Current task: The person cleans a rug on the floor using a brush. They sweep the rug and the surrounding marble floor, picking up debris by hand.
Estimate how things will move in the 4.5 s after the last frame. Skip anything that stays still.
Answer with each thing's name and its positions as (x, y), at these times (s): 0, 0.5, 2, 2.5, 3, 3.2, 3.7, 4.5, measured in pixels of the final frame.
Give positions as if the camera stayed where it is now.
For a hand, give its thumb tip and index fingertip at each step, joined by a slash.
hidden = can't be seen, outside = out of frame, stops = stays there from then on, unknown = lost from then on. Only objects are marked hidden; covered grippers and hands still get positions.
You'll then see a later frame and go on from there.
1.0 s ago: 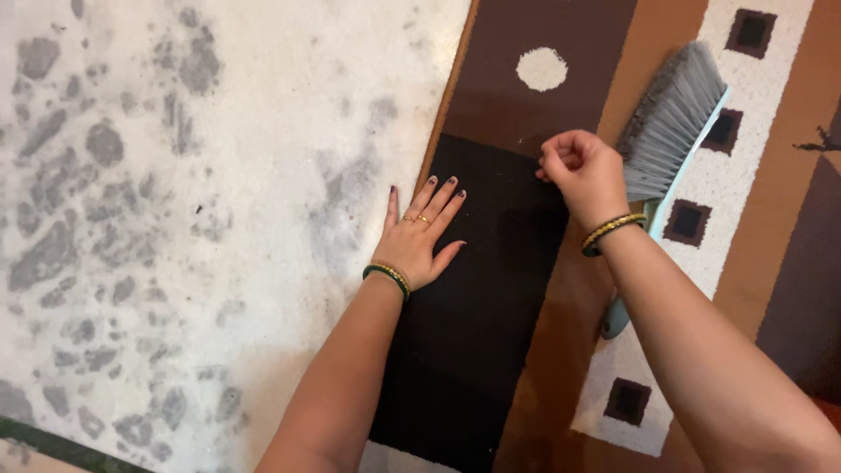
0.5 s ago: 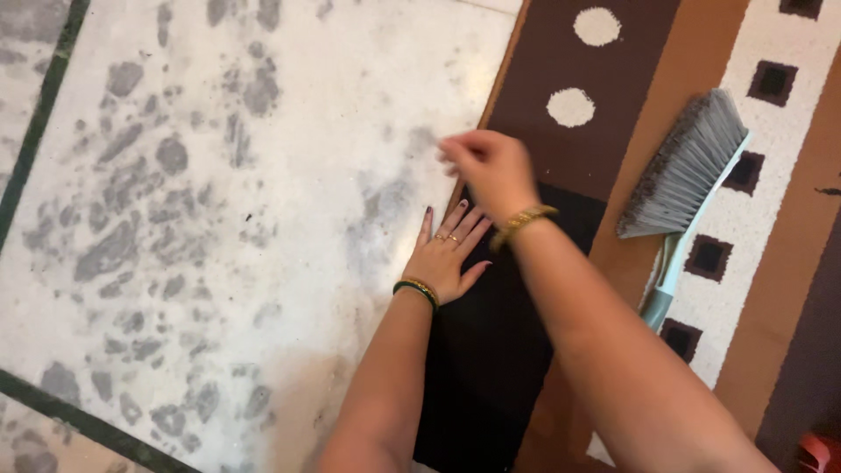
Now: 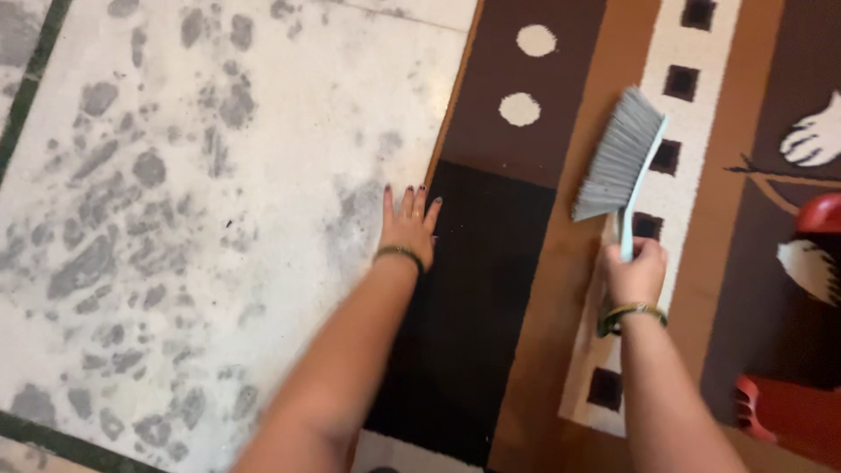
light blue hand brush with grey bristles: (628, 181) (546, 250) (456, 173) (339, 328) (421, 367) (400, 325) (483, 324) (474, 387)
left hand: (435, 232)/(434, 200) (285, 295)/(292, 280) (221, 290)/(224, 294) (256, 275)/(254, 257) (290, 277)/(290, 259) (288, 277)/(276, 256) (448, 374)/(446, 348) (409, 404)/(422, 360)
right hand: (617, 244)/(637, 246) (532, 304)/(534, 282) (497, 238)/(490, 207) (381, 388)/(381, 348) (426, 450)/(440, 406) (408, 406)/(432, 356) (525, 400)/(541, 330) (555, 351)/(567, 282)

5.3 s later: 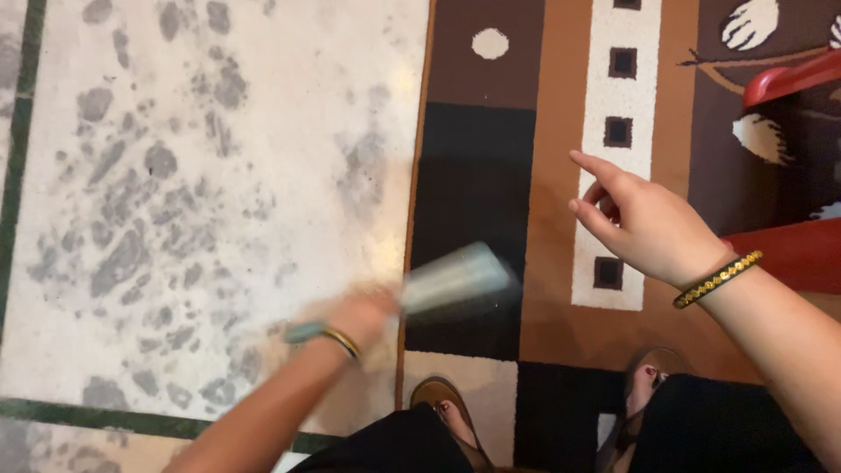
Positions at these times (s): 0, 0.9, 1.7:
light blue hand brush with grey bristles: (436, 286) (311, 173) (186, 183)
left hand: (384, 307)/(406, 292) (300, 228)/(282, 201) (198, 231)/(179, 216)
right hand: (573, 205)/(578, 147) (540, 266)/(535, 260) (443, 238)/(443, 234)

